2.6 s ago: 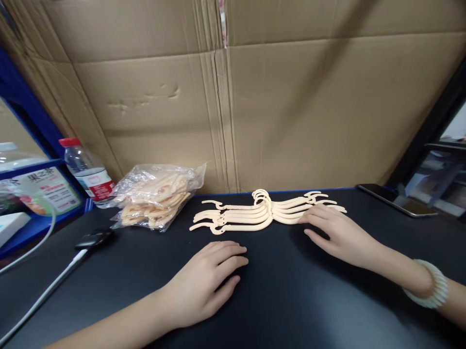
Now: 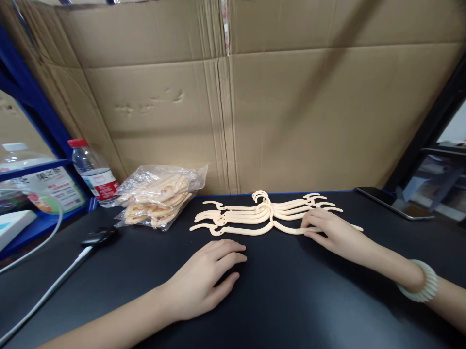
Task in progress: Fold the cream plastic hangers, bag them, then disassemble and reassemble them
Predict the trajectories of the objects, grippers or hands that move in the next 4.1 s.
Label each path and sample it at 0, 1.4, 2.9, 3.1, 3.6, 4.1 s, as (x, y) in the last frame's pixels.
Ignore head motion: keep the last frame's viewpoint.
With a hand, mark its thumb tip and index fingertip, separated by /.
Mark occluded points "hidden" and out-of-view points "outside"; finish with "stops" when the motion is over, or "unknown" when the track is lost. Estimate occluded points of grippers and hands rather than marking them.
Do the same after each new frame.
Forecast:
cream plastic folding hanger: (273, 223) (272, 211) (263, 218) (264, 239) (271, 290) (261, 338)
left hand: (234, 274)/(251, 264) (226, 250)/(225, 214) (227, 239)/(229, 234) (230, 241)/(229, 241) (240, 244)/(233, 232) (250, 257)/(241, 237)
right hand: (306, 229)/(305, 234) (306, 230)/(304, 229) (308, 222)/(300, 214) (305, 227)/(297, 220) (292, 245)/(285, 223) (282, 257)/(293, 254)

